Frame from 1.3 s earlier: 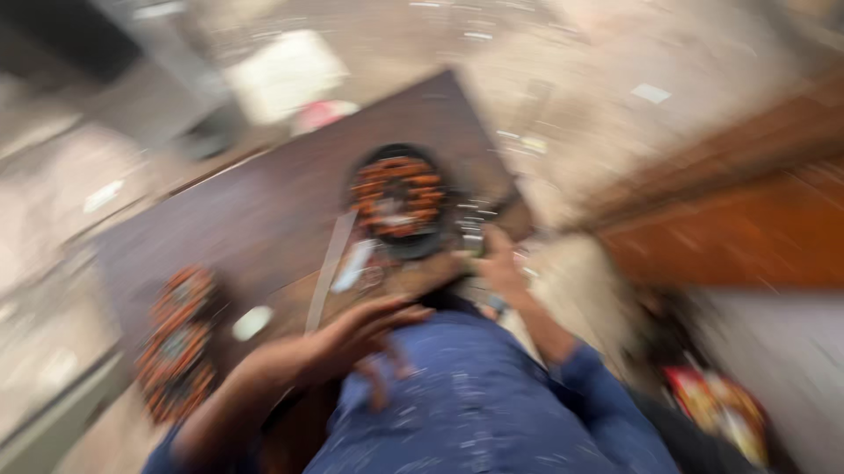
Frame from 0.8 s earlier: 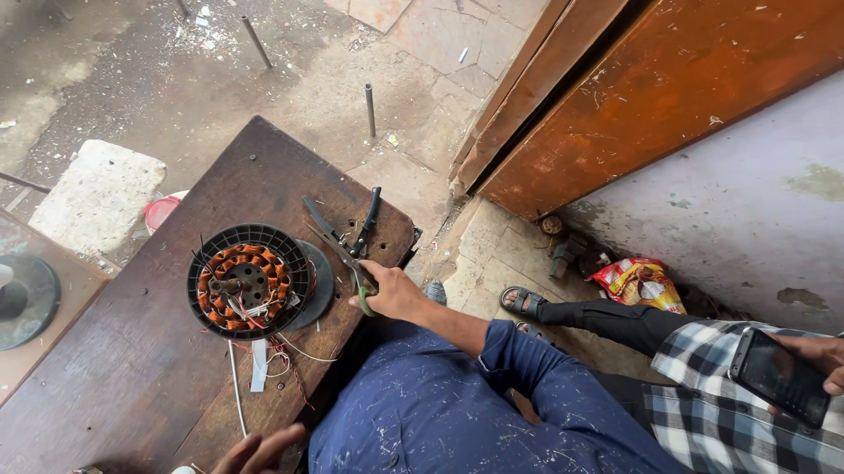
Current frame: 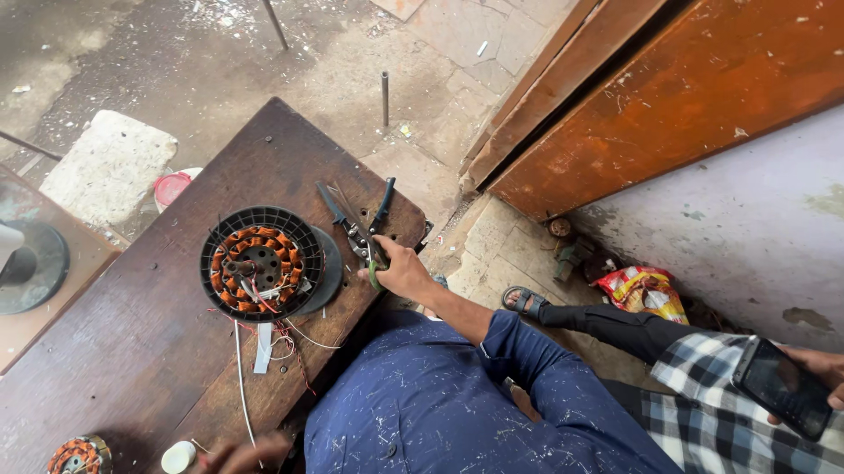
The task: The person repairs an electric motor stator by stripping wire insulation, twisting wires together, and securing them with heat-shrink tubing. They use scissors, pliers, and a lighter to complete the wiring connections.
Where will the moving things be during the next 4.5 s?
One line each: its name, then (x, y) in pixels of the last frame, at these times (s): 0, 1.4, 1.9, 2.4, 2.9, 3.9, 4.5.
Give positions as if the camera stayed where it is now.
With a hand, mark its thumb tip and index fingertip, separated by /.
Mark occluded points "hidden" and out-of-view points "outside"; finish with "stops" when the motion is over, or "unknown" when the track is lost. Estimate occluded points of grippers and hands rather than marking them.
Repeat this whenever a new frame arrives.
green-handled scissors: (361, 240) (374, 210) stops
left hand: (260, 394)/(256, 378) (299, 387)/(315, 380) (316, 374)/(316, 360) (312, 375)/(305, 357) (314, 359)/(306, 346) (179, 299)/(164, 275) (178, 286)/(166, 267)
right hand: (359, 273)/(375, 233) (318, 377)/(297, 366) (332, 354)/(321, 344) (317, 358)/(308, 348) (334, 341)/(330, 332) (360, 298)/(348, 308) (349, 314)/(337, 280)

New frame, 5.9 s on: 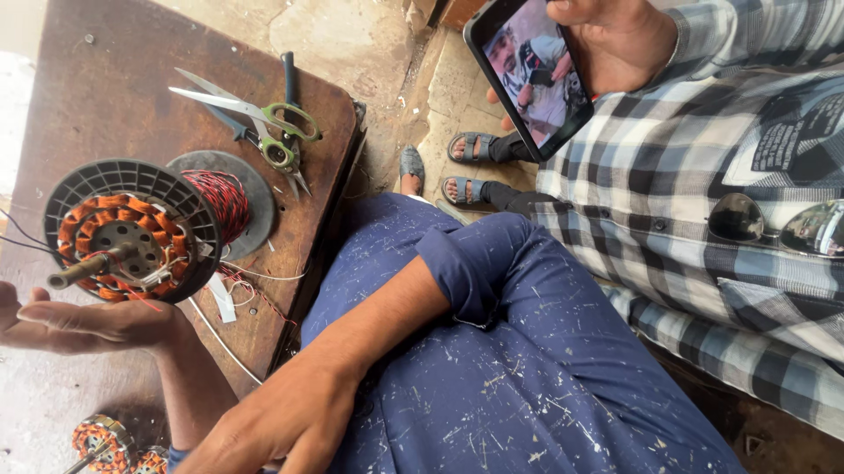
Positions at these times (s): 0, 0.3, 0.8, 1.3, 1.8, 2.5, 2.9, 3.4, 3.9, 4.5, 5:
left hand: (33, 316)/outside (27, 313)/(3, 282) (38, 312)/(15, 282) (32, 311)/(12, 280) (20, 312)/(2, 278) (78, 316)/outside (62, 328)/outside outside unknown

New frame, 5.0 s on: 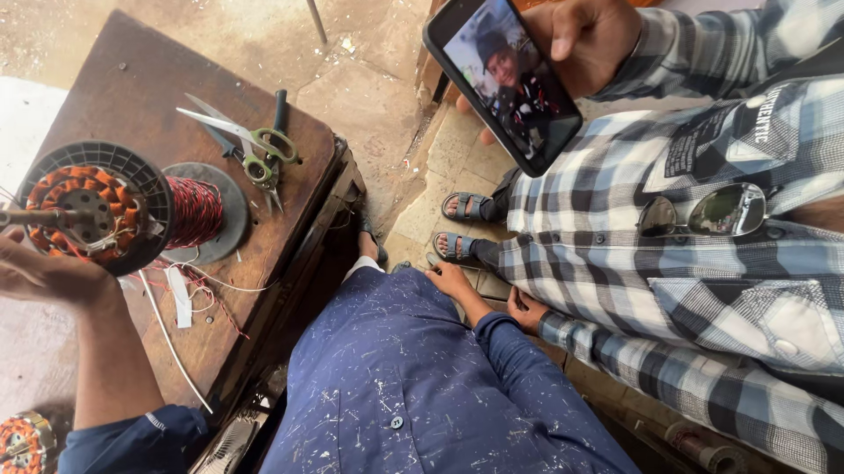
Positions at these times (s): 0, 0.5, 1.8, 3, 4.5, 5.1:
left hand: outside/(23, 248) outside/(25, 230) outside/(22, 232) (138, 193)/(149, 193) (228, 248)/(189, 234) (244, 261)/(224, 245)
right hand: (412, 266)/(423, 264) (417, 267)/(427, 267) (415, 266)/(425, 263) (276, 197)/(270, 189) (237, 237)/(233, 233) (250, 221)/(243, 220)

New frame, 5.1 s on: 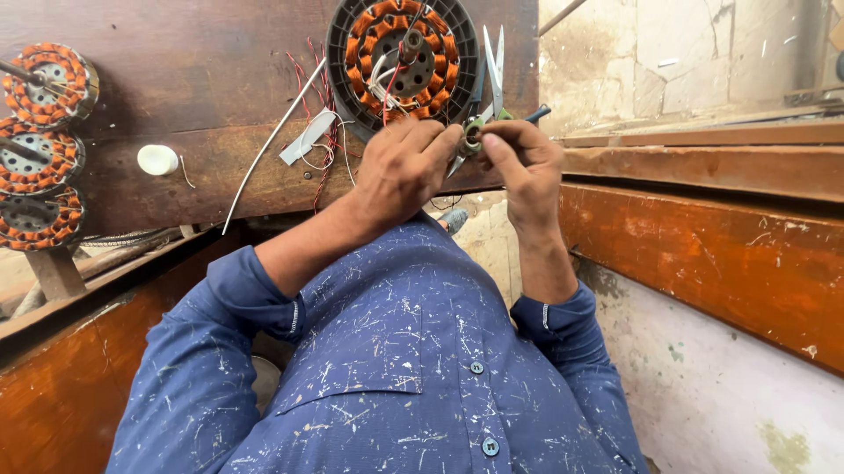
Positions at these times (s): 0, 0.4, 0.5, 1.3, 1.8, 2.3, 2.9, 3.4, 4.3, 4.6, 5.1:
copper-wound stator with lead wires: (402, 58) (402, 58) (402, 58) (195, 81) (164, 29) stops
copper-wound stator with shaft: (49, 84) (49, 84) (49, 84) (49, 84) (80, 85) (158, 21) (424, 58) (405, 43) stops
left hand: (443, 152)/(456, 128) (466, 140)/(454, 125) (468, 158)/(446, 127) (111, 197)/(108, 191) (27, 35)/(11, 39) outside (451, 36)/(440, 25) (372, 82)/(367, 54) (400, 126)/(415, 55) (413, 111)/(421, 80) (413, 113)/(408, 44)
right hand: (491, 138)/(486, 129) (511, 118)/(511, 107) (488, 99)/(493, 79) (172, 46)/(189, 56) (245, 122)/(228, 101) (492, 150)/(484, 138) (504, 196)/(501, 182) (421, 97)/(440, 78) (431, 111)/(441, 93) (447, 109)/(447, 101) (706, 317)/(722, 238)

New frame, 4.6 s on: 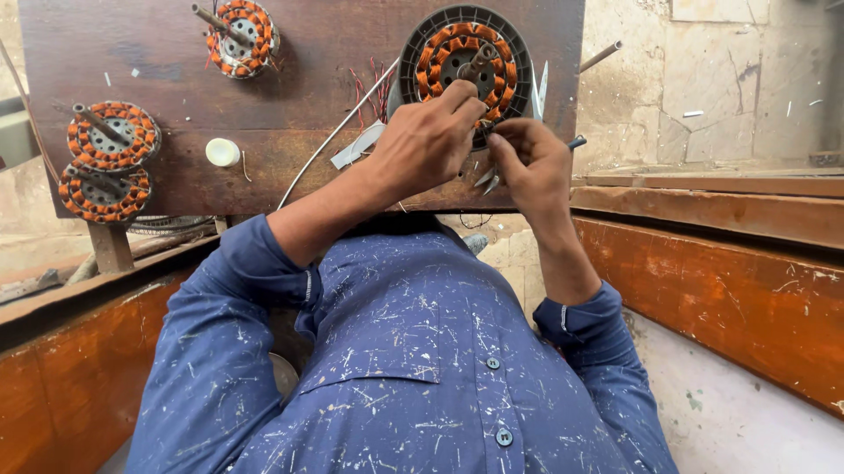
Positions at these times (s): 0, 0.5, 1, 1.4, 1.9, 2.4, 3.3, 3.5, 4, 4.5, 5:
left hand: (465, 134)/(476, 107) (466, 136)/(470, 74) (463, 142)/(469, 75) (462, 143)/(466, 77) (463, 143)/(470, 75) (463, 142)/(471, 73) (459, 141)/(470, 70) (460, 140)/(472, 68) (456, 141)/(466, 74) (468, 146)/(470, 118) (472, 144)/(478, 132)
right hand: (496, 135)/(497, 128) (760, 352)/(782, 278) outside outside outside outside (549, 151)/(590, 135) (525, 160)/(560, 133) (508, 197)/(537, 156) (509, 159)/(533, 140) (510, 167)/(510, 170)

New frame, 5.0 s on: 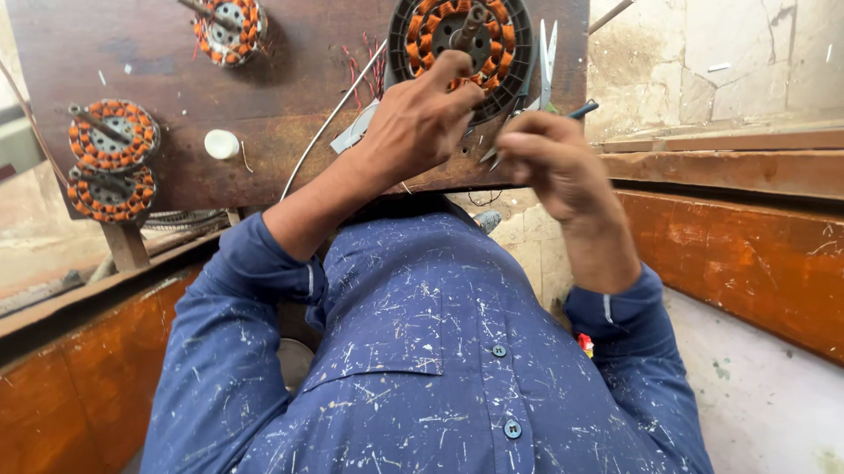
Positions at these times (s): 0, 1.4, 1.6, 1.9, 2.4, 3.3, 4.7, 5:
long white sleeve tube: (330, 117) (330, 117) (330, 117) (330, 117) (330, 117) (330, 117) (330, 117) (310, 88)
thin red wire piece: (367, 76) (367, 76) (367, 76) (367, 76) (367, 76) (367, 76) (367, 76) (339, 68)
left hand: (467, 114)/(472, 101) (486, 116)/(486, 85) (476, 116)/(485, 94) (468, 102)/(467, 87) (463, 103)/(467, 95) (474, 98)/(482, 88) (354, 55)/(338, 63) (325, 18)/(326, 31)
right hand: (508, 136)/(508, 140) (502, 102)/(508, 91) (494, 105)/(485, 89) (491, 103)/(497, 91) (471, 125)/(477, 120) (514, 111)/(517, 114) (417, 177)/(422, 171) (420, 181)/(424, 173)

